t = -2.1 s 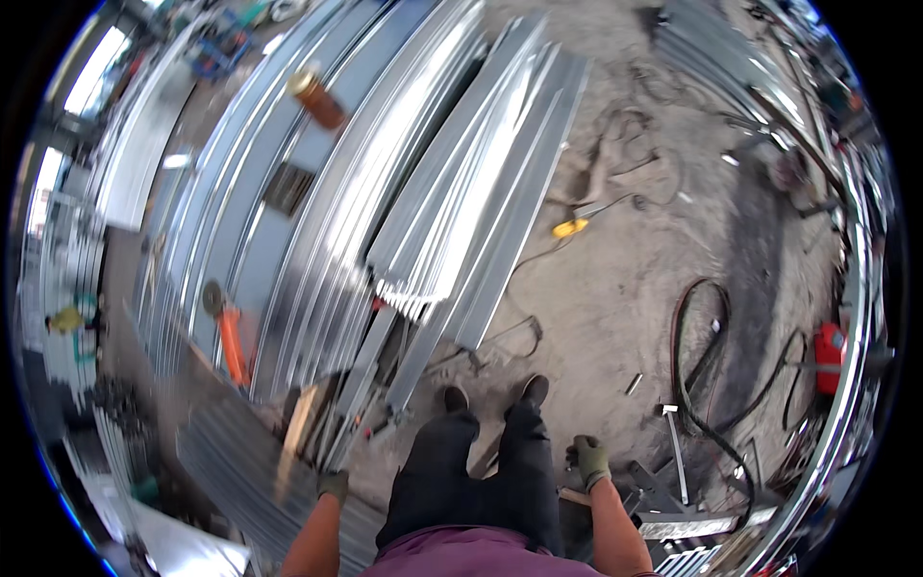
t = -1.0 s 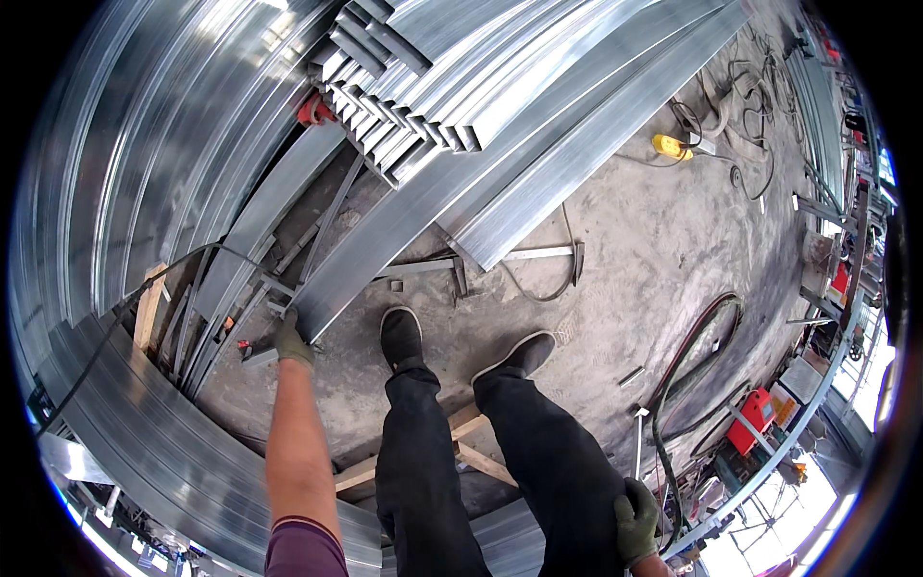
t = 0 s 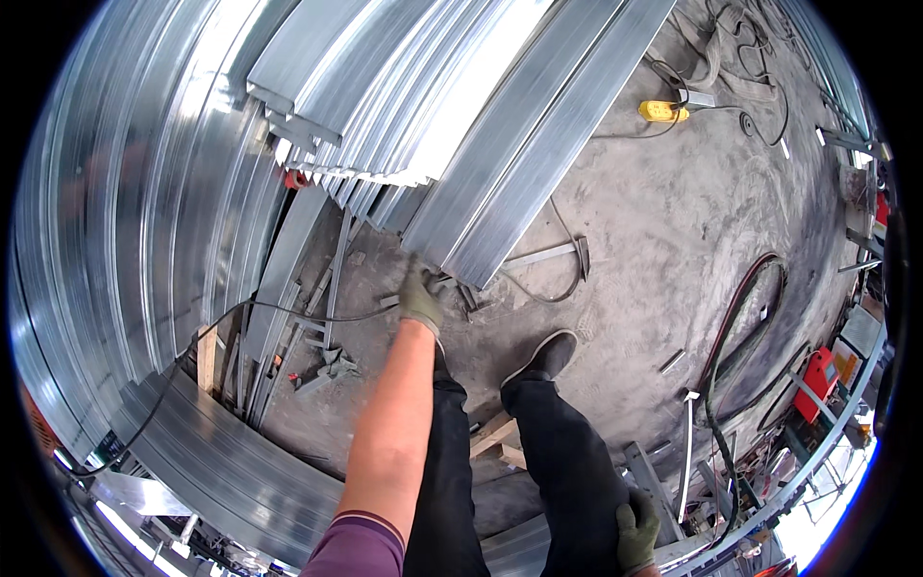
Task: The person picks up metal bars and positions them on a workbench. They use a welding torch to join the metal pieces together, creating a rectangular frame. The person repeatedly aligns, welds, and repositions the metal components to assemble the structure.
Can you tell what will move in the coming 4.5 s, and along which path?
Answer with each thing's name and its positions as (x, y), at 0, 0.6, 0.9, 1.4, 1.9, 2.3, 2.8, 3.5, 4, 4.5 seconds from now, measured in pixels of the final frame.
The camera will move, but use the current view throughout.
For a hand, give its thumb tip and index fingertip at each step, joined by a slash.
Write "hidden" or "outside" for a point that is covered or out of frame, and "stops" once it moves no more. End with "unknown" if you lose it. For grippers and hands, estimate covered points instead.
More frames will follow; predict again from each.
long galvanized steel channel: (570, 115) (565, 128) (585, 133) (738, 121) (837, 197) (849, 227) (861, 159) hidden hidden hidden
long galvanized steel channel: hidden hidden (575, 138) (728, 125) (849, 211) (853, 235) (837, 142) (871, 217) hidden hidden
left hand: (414, 253)/(425, 256) (454, 264)/(454, 265) (473, 283)/(474, 285) (609, 413)/(599, 409) (745, 461)/(702, 462) (826, 299)/(789, 315) (769, 67)/(752, 100) (834, 158)/(803, 183) unknown
right hand: (622, 506)/(630, 488) (628, 509)/(630, 497) (618, 514)/(621, 501) (671, 354)/(627, 349) (775, 427)/(745, 422) (798, 425)/(764, 426) (833, 485)/(792, 499) outside (798, 480)/(791, 482) (819, 442)/(817, 437)

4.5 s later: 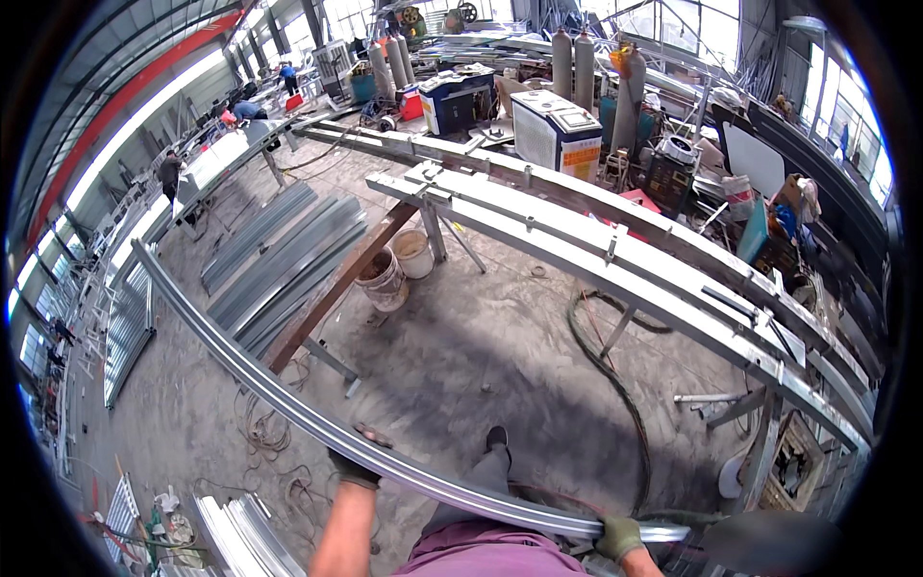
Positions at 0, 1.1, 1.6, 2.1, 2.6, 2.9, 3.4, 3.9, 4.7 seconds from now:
long galvanized steel channel: (339, 434) (512, 271) (536, 242) (536, 234) (549, 232) (559, 214) (612, 283) (607, 291) (549, 233)
long galvanized steel channel: (335, 444) (502, 286) (523, 270) (522, 263) (533, 263) (536, 258) (581, 292) (578, 290) (522, 274)
left hand: (329, 433)/(356, 429) (545, 317)/(566, 312) (580, 301)/(584, 302) (553, 281)/(576, 282) (582, 273)/(584, 281) (574, 271)/(581, 277) (561, 265)/(569, 276) (557, 261)/(564, 273) (554, 286)/(559, 293)
right hand: (593, 538)/(597, 524) (629, 373)/(618, 372) (646, 331)/(644, 325) (645, 319)/(641, 323) (653, 307)/(648, 317) (650, 294)/(642, 300) (641, 315)/(637, 319) (630, 318)/(627, 320) (639, 314)/(640, 312)

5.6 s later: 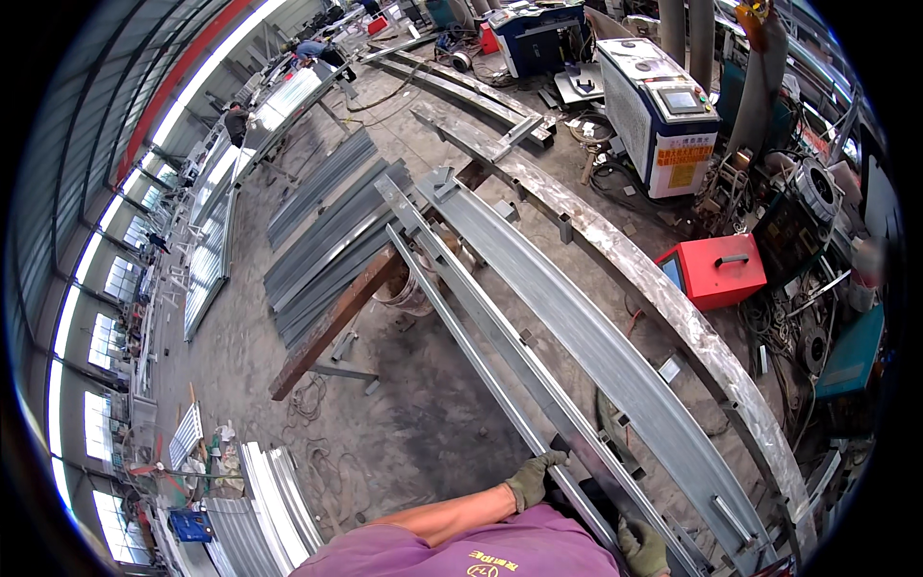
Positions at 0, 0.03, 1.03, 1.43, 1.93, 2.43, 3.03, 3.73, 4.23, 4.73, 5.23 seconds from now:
long galvanized steel channel: (542, 378) (542, 378) (542, 378) (542, 378) (542, 378) (542, 378) (542, 378) (624, 470) (649, 507) (669, 528) (661, 509)
long galvanized steel channel: (508, 404) (508, 404) (508, 400) (512, 399) (518, 399) (523, 398) (574, 479) (603, 480) (633, 519) (646, 536) (656, 545)
left hand: (562, 456)/(566, 461) (563, 455)/(566, 461) (560, 449)/(548, 472) (567, 452)/(552, 477) (574, 447)/(560, 469) (580, 444)/(566, 463) (557, 430)/(543, 444) (552, 391)/(532, 411) (632, 512)/(641, 499) (673, 549)/(685, 535) (671, 543)/(686, 532)
right hand: (619, 532)/(627, 517) (615, 534)/(624, 518) (601, 527)/(622, 501) (594, 547)/(623, 505) (597, 539)/(621, 500) (602, 535)/(620, 500) (608, 533)/(615, 523) (624, 524)/(626, 518) (652, 551)/(662, 542) outside outside

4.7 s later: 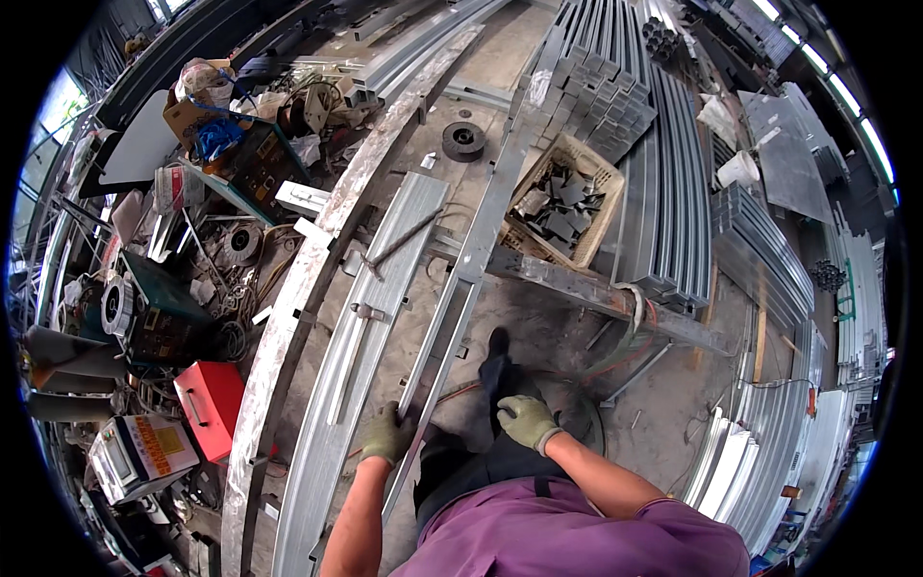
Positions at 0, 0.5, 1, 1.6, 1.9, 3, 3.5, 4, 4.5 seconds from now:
long galvanized steel channel: (378, 462) (376, 459) (366, 499) (374, 496) (380, 469) (392, 447) stops
long galvanized steel channel: (401, 473) (407, 451) (413, 465) (417, 464) (403, 459) (410, 458) (412, 457) (410, 460) (405, 461)
small metal end cap: hidden (557, 235) (563, 246) (552, 222) (514, 231) (460, 286) stops
left hand: (407, 421)/(391, 408) (407, 418)/(391, 404) (405, 430)/(387, 421) (410, 428)/(394, 419) (422, 408)/(399, 399) (430, 403)/(411, 385) (430, 400)/(412, 385) stops
right hand: (497, 412)/(497, 403) (532, 293)/(531, 292) (561, 269)/(554, 259) (556, 235)/(553, 237) (525, 243)/(514, 244) (465, 298)/(473, 292) (462, 303)/(470, 289) (471, 287)/(464, 287) (469, 290)/(463, 290)

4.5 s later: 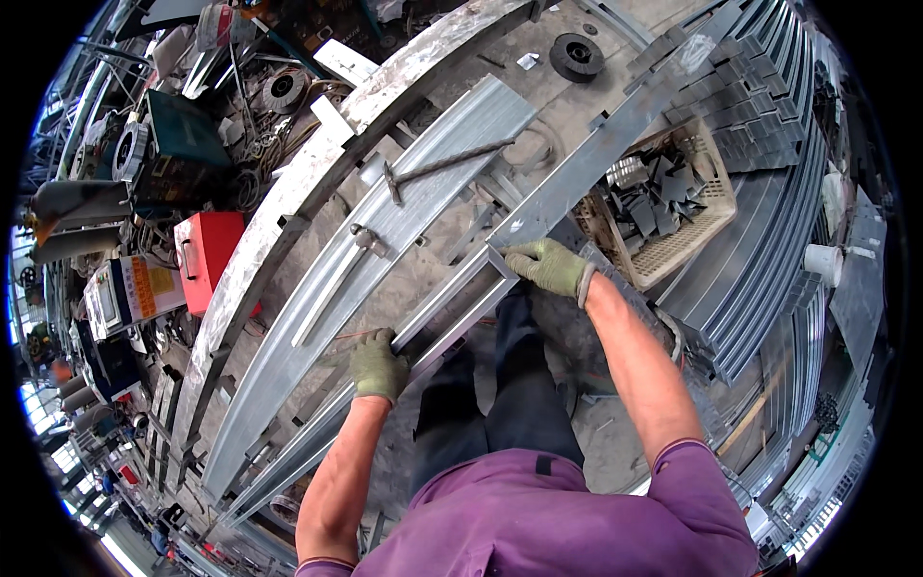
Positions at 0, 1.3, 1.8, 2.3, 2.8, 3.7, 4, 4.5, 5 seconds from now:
long galvanized steel channel: (346, 392) (359, 377) (356, 380) (353, 381) (350, 385) (345, 389) (338, 391) (340, 391) (373, 368)
long galvanized steel channel: (358, 414) (369, 405) (368, 406) (363, 405) (361, 407) (354, 405) (348, 406) (349, 406) (389, 382)
left hand: (407, 352)/(392, 333) (456, 346)/(443, 331) (464, 337)/(448, 309) (450, 310)/(438, 288) (450, 310)/(437, 287) (495, 320)/(496, 271) (490, 313)/(501, 266) (487, 308)/(502, 263) (483, 302)/(498, 255)
right hand: (507, 263)/(500, 254) (505, 266)/(500, 259) (507, 262)/(505, 262) (507, 264)/(496, 253) (505, 263)/(496, 255) (504, 260)/(494, 250) (505, 257)/(497, 249) (518, 251)/(514, 242) (569, 424)/(568, 422)

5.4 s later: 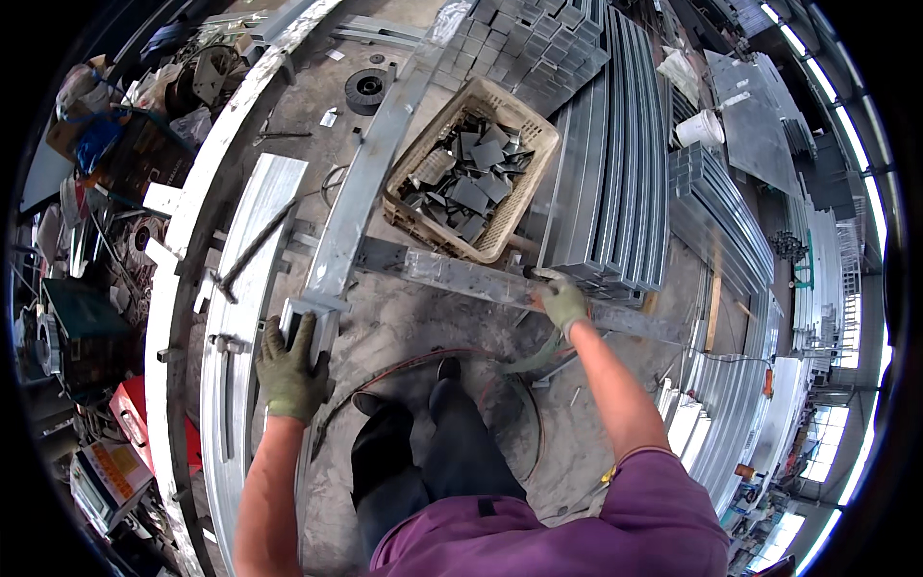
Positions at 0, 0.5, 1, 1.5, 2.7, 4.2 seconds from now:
long galvanized steel channel: (291, 476) (306, 469) (305, 482) (300, 480) (270, 485) (266, 475)
long galvanized steel channel: (303, 480) (319, 473) (318, 484) (311, 483) (279, 491) (275, 482)
handheld laser welding torch: (522, 268) (523, 270) (548, 225) (669, 293) (378, 364) (377, 354)
left hand: (323, 359)/(308, 314) (301, 374)/(290, 329) (302, 368)/(290, 325) (315, 362)/(300, 319) (344, 355)/(329, 307) (344, 355)/(329, 314)
right hand: (542, 288)/(543, 288) (536, 282)/(541, 282) (566, 278)/(570, 279) (631, 337)/(631, 334) (364, 400)/(370, 383) (366, 393)/(366, 376)

